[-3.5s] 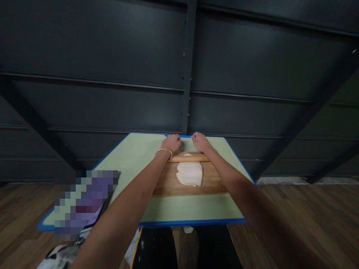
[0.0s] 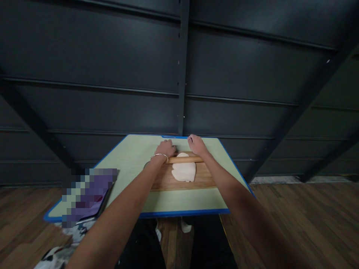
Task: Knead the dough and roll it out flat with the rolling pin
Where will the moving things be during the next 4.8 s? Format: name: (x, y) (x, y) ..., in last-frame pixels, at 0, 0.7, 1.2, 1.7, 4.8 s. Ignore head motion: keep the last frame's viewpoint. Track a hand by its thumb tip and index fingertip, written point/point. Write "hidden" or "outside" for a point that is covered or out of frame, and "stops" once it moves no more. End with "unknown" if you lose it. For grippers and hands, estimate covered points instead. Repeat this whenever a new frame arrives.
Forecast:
left hand: (173, 147)/(171, 146) (174, 144)/(172, 144) (174, 145)/(172, 145) (173, 145)/(172, 146) (177, 155)/(175, 155)
right hand: (189, 138)/(187, 141) (189, 138)/(187, 142) (187, 140)/(187, 144) (186, 142)/(186, 145) (185, 155)/(184, 157)

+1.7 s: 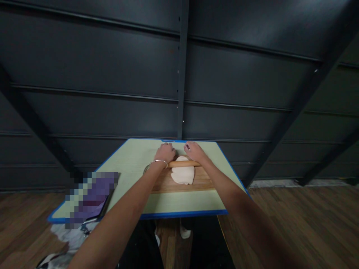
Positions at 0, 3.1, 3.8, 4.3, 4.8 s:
wooden rolling pin: (183, 164) (181, 168) (181, 171) (182, 174) (182, 176)
left hand: (173, 149)/(171, 150) (177, 159)/(174, 158) (177, 164)/(174, 163) (179, 171)/(177, 168) (178, 171)/(174, 171)
right hand: (185, 146)/(185, 149) (184, 159)/(183, 160) (182, 163)/(184, 159) (184, 169)/(186, 162) (184, 172)/(186, 163)

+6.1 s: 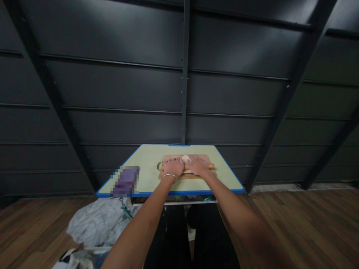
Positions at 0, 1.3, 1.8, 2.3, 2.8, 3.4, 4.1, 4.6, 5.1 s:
right hand: (188, 160)/(188, 159) (185, 157)/(186, 159) (186, 157)/(186, 158) (188, 156)/(191, 155) (188, 158)/(185, 156) (187, 157)/(188, 160) (191, 156)/(191, 157) (195, 157)/(198, 160) (196, 159)/(199, 163)

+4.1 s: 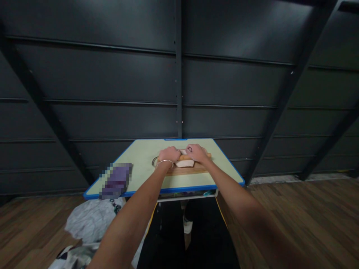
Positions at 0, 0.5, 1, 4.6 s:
left hand: (178, 152)/(175, 155) (176, 152)/(174, 156) (178, 154)/(173, 157) (173, 156)/(169, 159)
right hand: (187, 151)/(188, 152) (191, 151)/(194, 155) (192, 154)/(195, 158) (197, 154)/(199, 157)

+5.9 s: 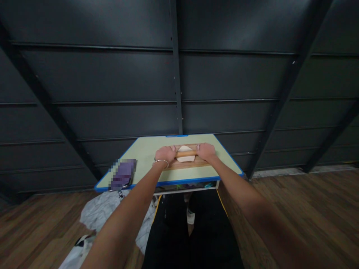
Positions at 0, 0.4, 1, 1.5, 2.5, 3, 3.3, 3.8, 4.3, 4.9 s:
right hand: (196, 147)/(201, 149) (197, 147)/(201, 149) (196, 146)/(199, 150) (196, 146)/(198, 149) (194, 148)/(197, 148) (194, 146)/(196, 148) (193, 145)/(196, 148) (191, 147)/(192, 147) (192, 146)/(194, 147) (191, 143)/(195, 145)

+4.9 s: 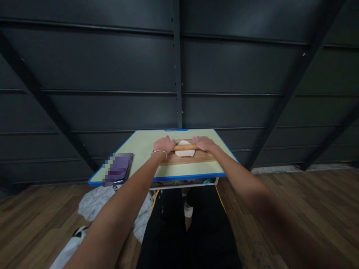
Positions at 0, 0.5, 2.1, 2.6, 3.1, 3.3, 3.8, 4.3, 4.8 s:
left hand: (174, 139)/(169, 142) (174, 139)/(171, 138) (177, 140)/(173, 141) (178, 141)/(173, 142) (176, 142)/(172, 143) (175, 142)/(172, 143) (175, 144)/(171, 145) (175, 145)/(171, 148) (175, 147)/(170, 152)
right hand: (191, 138)/(194, 140) (191, 136)/(194, 139) (191, 139)/(194, 140) (191, 136)/(195, 140) (194, 141)/(196, 143) (195, 141)/(197, 143) (195, 142)/(196, 144) (196, 145)/(197, 146) (196, 148)/(197, 149)

